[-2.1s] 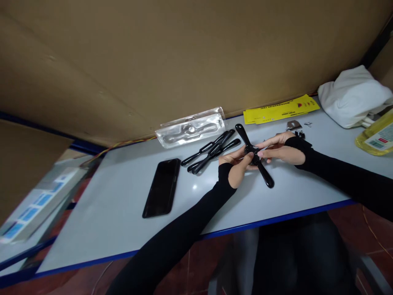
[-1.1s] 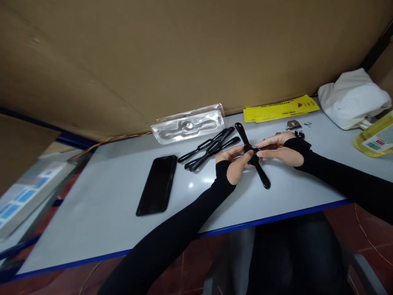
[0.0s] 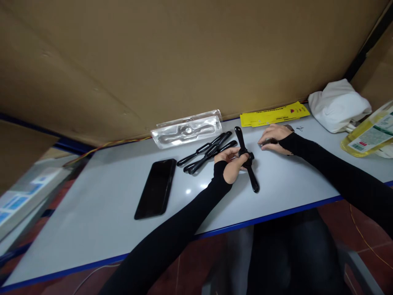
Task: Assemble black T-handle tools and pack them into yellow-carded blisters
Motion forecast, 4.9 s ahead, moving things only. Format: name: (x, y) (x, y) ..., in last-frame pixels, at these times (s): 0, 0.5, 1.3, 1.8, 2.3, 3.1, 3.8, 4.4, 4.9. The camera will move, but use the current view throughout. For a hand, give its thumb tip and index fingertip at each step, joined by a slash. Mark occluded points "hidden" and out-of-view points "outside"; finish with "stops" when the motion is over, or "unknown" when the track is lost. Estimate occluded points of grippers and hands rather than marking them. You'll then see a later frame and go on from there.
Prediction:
small silver screw: (260, 145) (258, 146) hidden hidden hidden hidden hidden hidden (250, 160)
right hand: (261, 148)/(259, 146) (255, 152)/(254, 145) (243, 154)/(255, 157) (245, 156)/(251, 159) (245, 161)/(250, 156) (249, 162)/(259, 161) (243, 164)/(254, 158) (245, 160)/(257, 164) (251, 162)/(248, 159)

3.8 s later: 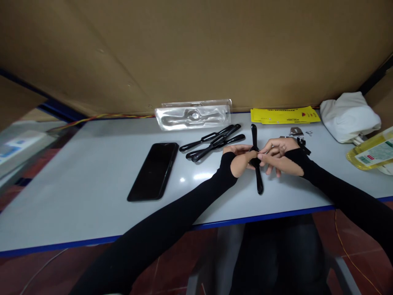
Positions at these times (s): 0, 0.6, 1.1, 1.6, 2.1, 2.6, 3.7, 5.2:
right hand: (252, 160)/(262, 156) (255, 156)/(265, 163) (260, 159)/(257, 156) (254, 159)/(259, 154) (253, 156)/(269, 159) (262, 158)/(259, 151) (263, 162)/(264, 164) (258, 164)/(268, 159)

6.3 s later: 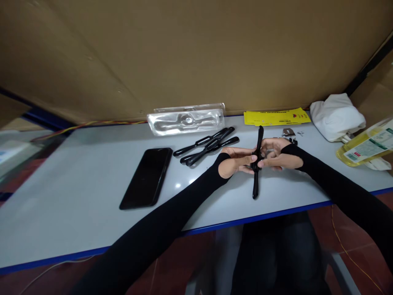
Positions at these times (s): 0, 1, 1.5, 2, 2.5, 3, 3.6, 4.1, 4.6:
black T-handle tool: (257, 161) (255, 164) (256, 163) (255, 165) (256, 166) (254, 164) (255, 164) (255, 168) (254, 169)
left hand: (260, 157)/(258, 151) (262, 158)/(252, 156) (262, 152)/(254, 155) (263, 155)/(253, 157) stops
right hand: (256, 167)/(258, 153) (252, 172)/(255, 158) (255, 160)/(255, 156) (251, 169)/(255, 159) (258, 167)/(257, 160) (248, 167)/(250, 159) (257, 163)/(253, 155) (259, 172)/(256, 158) (258, 171)/(256, 157)

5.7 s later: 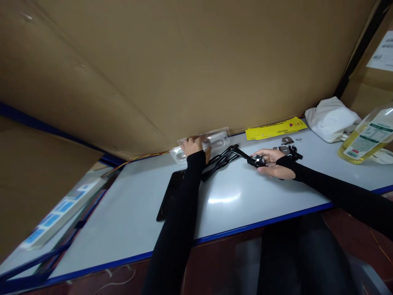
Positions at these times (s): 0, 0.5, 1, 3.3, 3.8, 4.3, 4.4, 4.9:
black T-handle tool: (257, 161) (259, 158) (258, 154) (248, 179) (249, 184) (248, 186) stops
clear plastic blister: (198, 148) (188, 139) hidden (248, 184) (247, 188) stops
yellow backing card: (276, 129) (276, 129) (276, 129) (273, 131) (293, 107) (288, 120) (287, 121) (273, 138)
left hand: (211, 147)/(206, 138) (193, 133)/(188, 132) unknown
right hand: (256, 172)/(251, 158) (255, 163)/(253, 153) (260, 159)/(254, 152) (283, 120)/(300, 122) (318, 85)/(314, 89) (311, 92)/(308, 87) (312, 92)/(310, 90) (281, 109)/(287, 110)

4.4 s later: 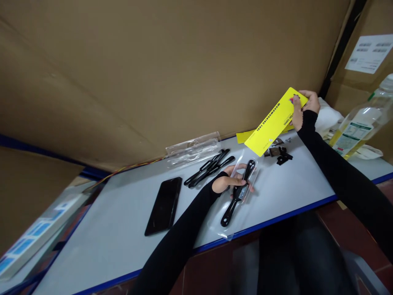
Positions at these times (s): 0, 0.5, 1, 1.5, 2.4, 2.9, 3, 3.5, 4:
clear plastic blister: (238, 195) (237, 196) (236, 192) (236, 181) (241, 174) (237, 171) (234, 166) (220, 162) (219, 161)
yellow backing card: (276, 122) (263, 140) (234, 188) (236, 176) (239, 170) (233, 168) (229, 163) (217, 161) (217, 159)
left hand: (249, 182)/(254, 169) (248, 175)/(255, 171) (238, 154)/(248, 159) (244, 173)/(250, 166) (246, 172)/(250, 166) (245, 175)/(245, 162) (241, 166)/(239, 158) (230, 156)/(227, 149) (231, 157)/(226, 145)
right hand: (296, 93)/(295, 91) (268, 111)/(275, 112) (239, 153)/(243, 148) (242, 147)/(250, 138) (244, 145)/(250, 132) unknown

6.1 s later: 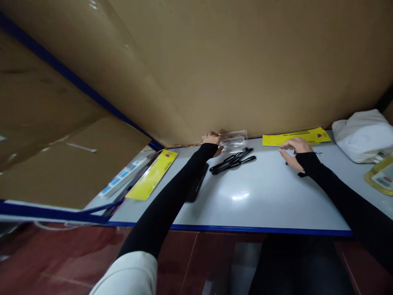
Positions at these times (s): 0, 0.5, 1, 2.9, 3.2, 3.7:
clear plastic blister: (226, 140) (219, 140) (262, 154) (215, 153) stops
black T-handle tool: (232, 161) (232, 161) (232, 161) hidden (254, 161) (262, 169)
flat metal blade: (299, 162) (299, 162) (299, 162) (297, 155) (288, 152) (271, 166)
left hand: (221, 147)/(224, 140) (210, 132)/(213, 130) (256, 146)/(254, 144) unknown
right hand: (280, 149)/(282, 150) (293, 140)/(293, 141) (290, 152)/(295, 150) (292, 155)/(296, 156) (280, 150)/(282, 151) (271, 164)/(269, 152)

